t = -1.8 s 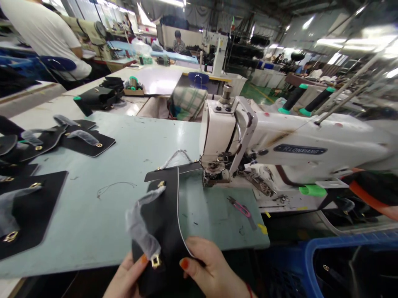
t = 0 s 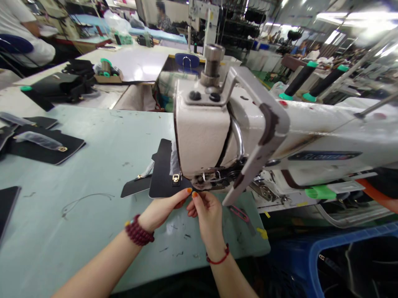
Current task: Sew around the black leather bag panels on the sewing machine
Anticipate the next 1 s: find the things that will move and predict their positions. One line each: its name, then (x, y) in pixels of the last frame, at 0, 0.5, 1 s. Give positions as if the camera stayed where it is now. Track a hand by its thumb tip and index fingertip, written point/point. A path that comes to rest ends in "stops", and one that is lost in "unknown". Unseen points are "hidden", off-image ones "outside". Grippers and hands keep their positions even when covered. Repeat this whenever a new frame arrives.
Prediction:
right hand: (193, 191)/(192, 201) (194, 187)/(192, 202) (188, 202)/(186, 211)

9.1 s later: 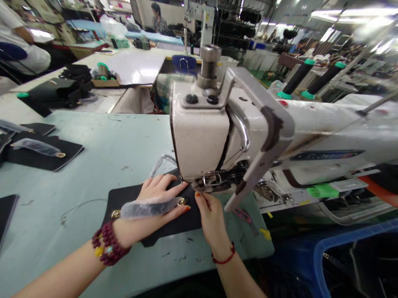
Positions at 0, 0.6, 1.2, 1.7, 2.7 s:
black leather panel with wrapped handle: (155, 212) (165, 208) stops
black leather panel with wrapped handle: (168, 172) (168, 172) (138, 159) (154, 126) hidden
pink thread snips: (243, 216) (233, 209) (169, 219) (190, 226) (239, 215)
left hand: (185, 203)/(187, 184) (147, 188)/(148, 177) (128, 158)/(130, 157) (146, 118)/(146, 117) (168, 222)/(164, 200)
right hand: (197, 191)/(196, 207) (238, 213)/(238, 206) (178, 208)/(172, 218) (195, 220)/(185, 235) (197, 205)/(198, 220)

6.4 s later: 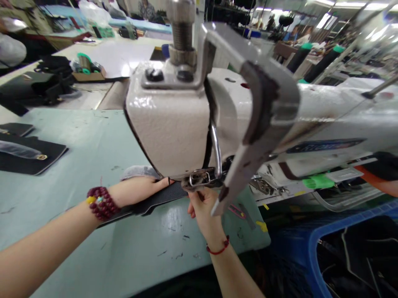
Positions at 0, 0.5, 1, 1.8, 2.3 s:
right hand: (188, 186)/(190, 206) (188, 186)/(190, 206) (190, 190)/(189, 205) (185, 198)/(182, 208) (182, 210)/(179, 217)

